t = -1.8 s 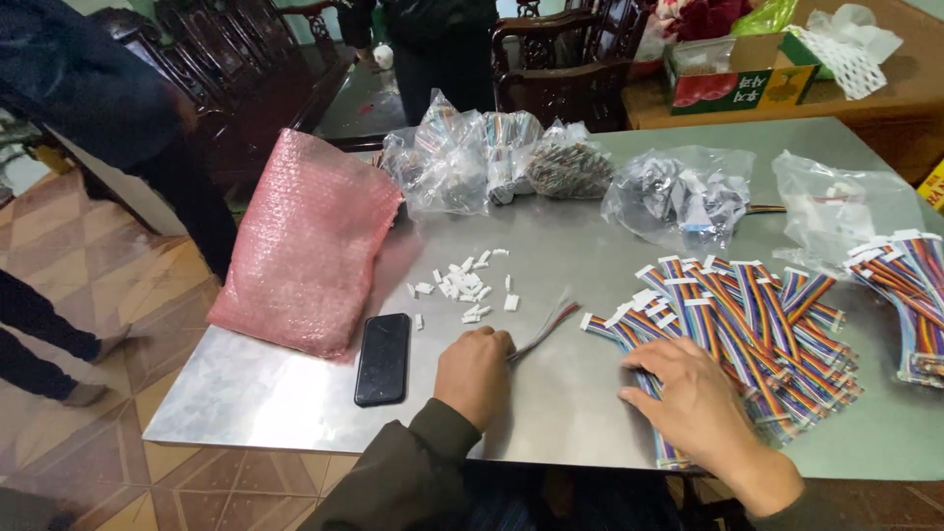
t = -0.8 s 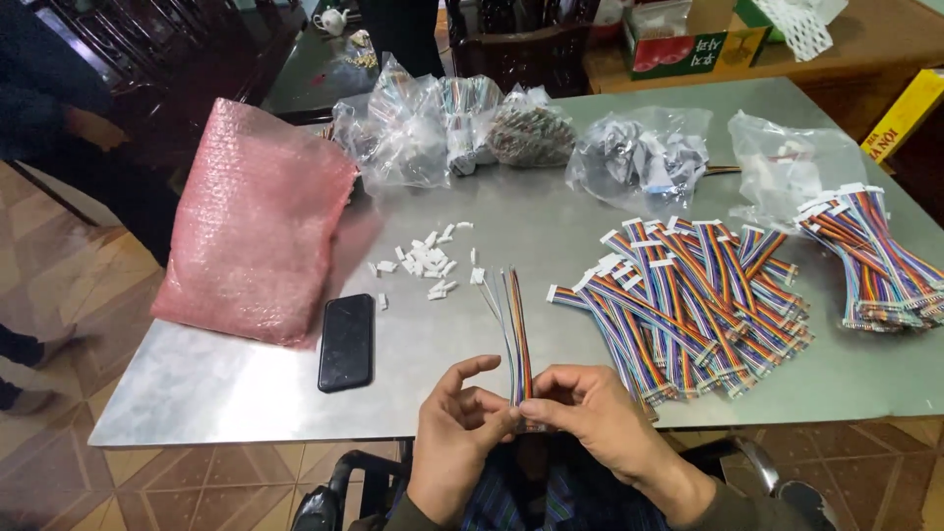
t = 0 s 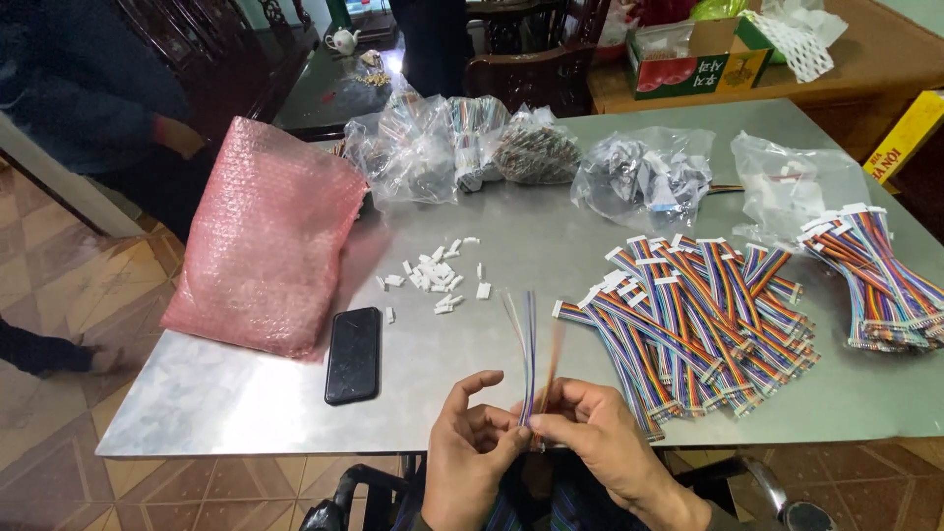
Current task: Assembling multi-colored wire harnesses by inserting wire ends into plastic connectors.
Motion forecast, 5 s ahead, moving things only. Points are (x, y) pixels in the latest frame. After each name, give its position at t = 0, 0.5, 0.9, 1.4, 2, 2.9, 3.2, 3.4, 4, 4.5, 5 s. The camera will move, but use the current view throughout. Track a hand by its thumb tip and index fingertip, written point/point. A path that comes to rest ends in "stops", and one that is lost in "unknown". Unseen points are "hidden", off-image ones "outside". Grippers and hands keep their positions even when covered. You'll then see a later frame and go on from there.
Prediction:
rainbow ribbon cable: (537, 381) (547, 382) (557, 412) (553, 442) (564, 466) (591, 434) (591, 432) (595, 432) (575, 443) (578, 445) (574, 435)
left hand: (530, 426)/(502, 378) (537, 439)/(508, 360) (537, 472)/(516, 385) (518, 444)/(513, 405) (538, 405)/(530, 414) (502, 364)/(485, 344) (451, 316)/(440, 319) (455, 332)/(448, 335) (516, 389)/(523, 380) (520, 391)/(526, 383) (504, 386)/(513, 390)
right hand: (531, 422)/(518, 410) (524, 424)/(520, 420) (541, 397)/(547, 395) (536, 400)/(562, 408) (530, 434)/(551, 440) (539, 393)/(554, 405) (539, 393)/(554, 408) (543, 393)/(555, 408) (535, 407)/(524, 416) (536, 410)/(539, 425) (536, 400)/(538, 423)

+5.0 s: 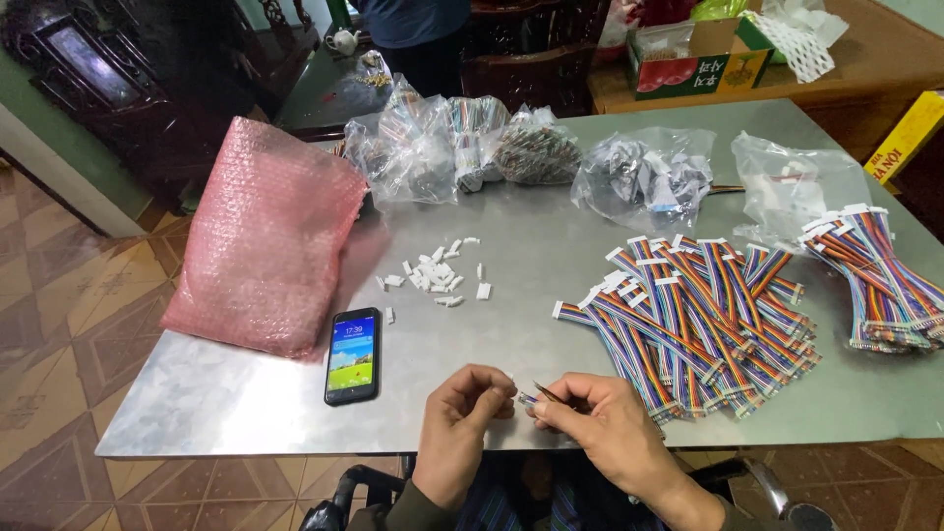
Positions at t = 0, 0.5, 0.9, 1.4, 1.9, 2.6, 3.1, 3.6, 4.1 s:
rainbow ribbon cable: (572, 435) (575, 415) (577, 430) (568, 437) (571, 439) (576, 439) (571, 442) (573, 435) (560, 436)
left hand: (502, 386)/(511, 390) (518, 387)/(518, 402) (507, 389)/(520, 384) (514, 389)/(519, 378) (516, 391)/(522, 383) (522, 405)/(525, 385) (521, 404)/(523, 390) (516, 398)/(525, 388) (524, 391)/(526, 414)

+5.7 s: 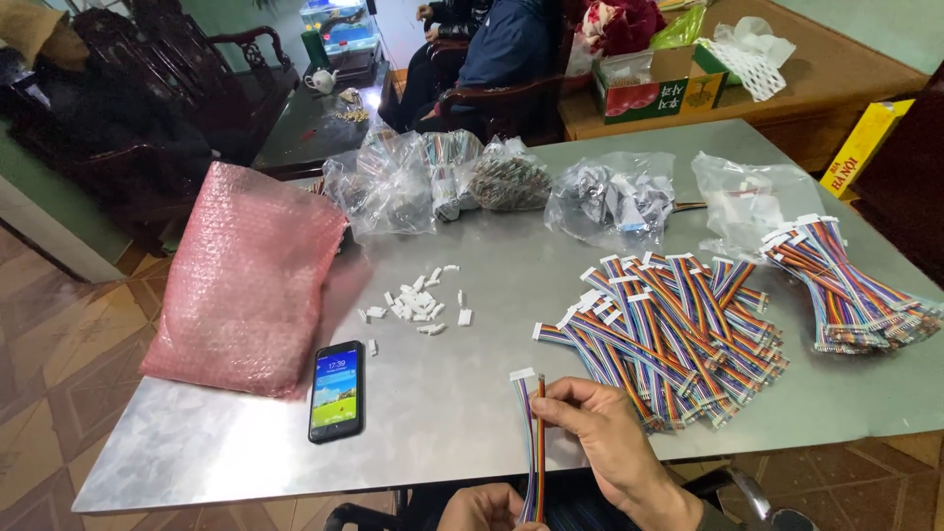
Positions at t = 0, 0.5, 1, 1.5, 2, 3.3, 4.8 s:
rainbow ribbon cable: (534, 454) (526, 498) (539, 501) (559, 485) (567, 482) (571, 486) (531, 436)
small white plastic connector: (521, 373) (467, 437) (473, 440) (487, 448) (493, 443) (503, 437) (493, 413)
right hand: (533, 402)/(530, 403) (504, 447)/(522, 465) (518, 451)/(533, 463) (515, 430)/(517, 443) (516, 432)/(513, 441) (520, 436)/(525, 452) (502, 414)/(503, 429)

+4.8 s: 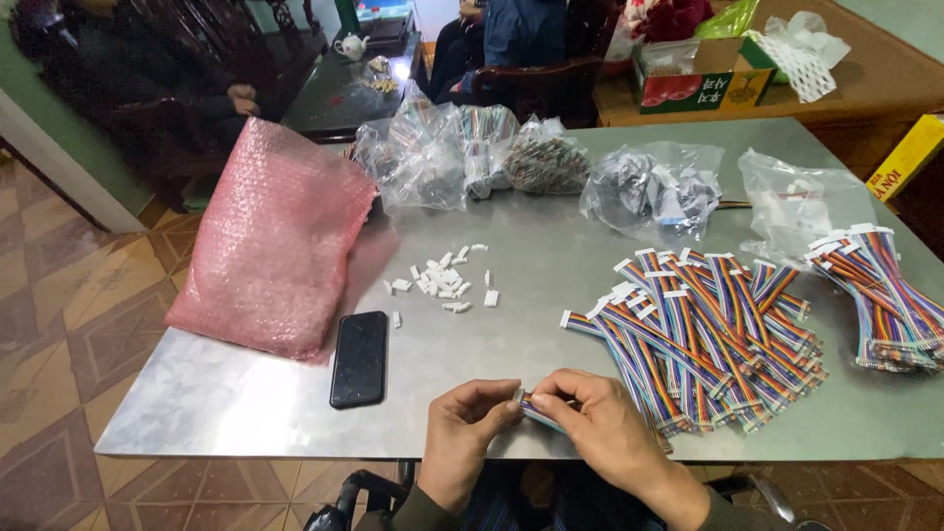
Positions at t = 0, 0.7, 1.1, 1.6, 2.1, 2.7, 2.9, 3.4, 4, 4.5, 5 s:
rainbow ribbon cable: (558, 425) (536, 421) (548, 416) (569, 446) (558, 456) (547, 451) (542, 450) (550, 454) (536, 446) hidden hidden
small white plastic connector: (519, 398) (521, 399) (513, 399) (505, 389) (509, 386) (509, 383) (509, 385) (509, 385) (499, 379) hidden hidden
pile of rainbow ribbon cables: (699, 338) (699, 338) (699, 338) (699, 338) (699, 338) (699, 338) (699, 338) (699, 338) (699, 338) (699, 338) (630, 342)
left hand: (519, 404)/(517, 388) (522, 404)/(521, 391) (512, 388)/(515, 409) (509, 380)/(509, 404) (507, 378)/(514, 386) (520, 400)/(521, 375) (518, 400)/(521, 377) (523, 400)/(520, 378) (503, 384)/(499, 373) (622, 467)/(585, 373) (609, 388)/(555, 324)
right hand: (531, 400)/(531, 415) (528, 400)/(532, 417) (520, 412)/(517, 417) (518, 411)/(531, 416) (529, 409)/(535, 424) (527, 410)/(530, 422) (527, 411)/(526, 399) (529, 410)/(536, 389) (521, 436)/(533, 439) (699, 322)/(729, 291) (684, 303)/(703, 321)

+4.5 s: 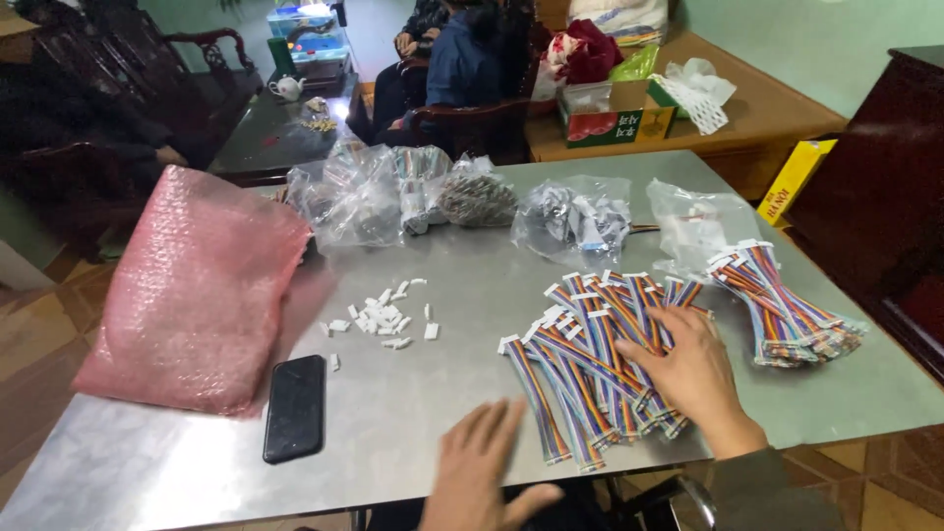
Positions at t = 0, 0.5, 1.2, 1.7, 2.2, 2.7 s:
pile of rainbow ribbon cables: (608, 361) (557, 365) (553, 369) (555, 366) (537, 369) (537, 370)
rainbow ribbon cable: hidden (620, 310) (608, 313) (599, 307) hidden hidden
left hand: (554, 489)/(516, 399) (538, 412)/(486, 355) (531, 413)/(484, 354) (528, 390)/(461, 334) (551, 357)/(467, 305) (539, 376)/(470, 311)
right hand: (614, 341)/(637, 309) (599, 324)/(618, 339) (595, 308)/(605, 282) (588, 313)/(608, 320) (558, 335)/(570, 356) (560, 335)/(558, 345)

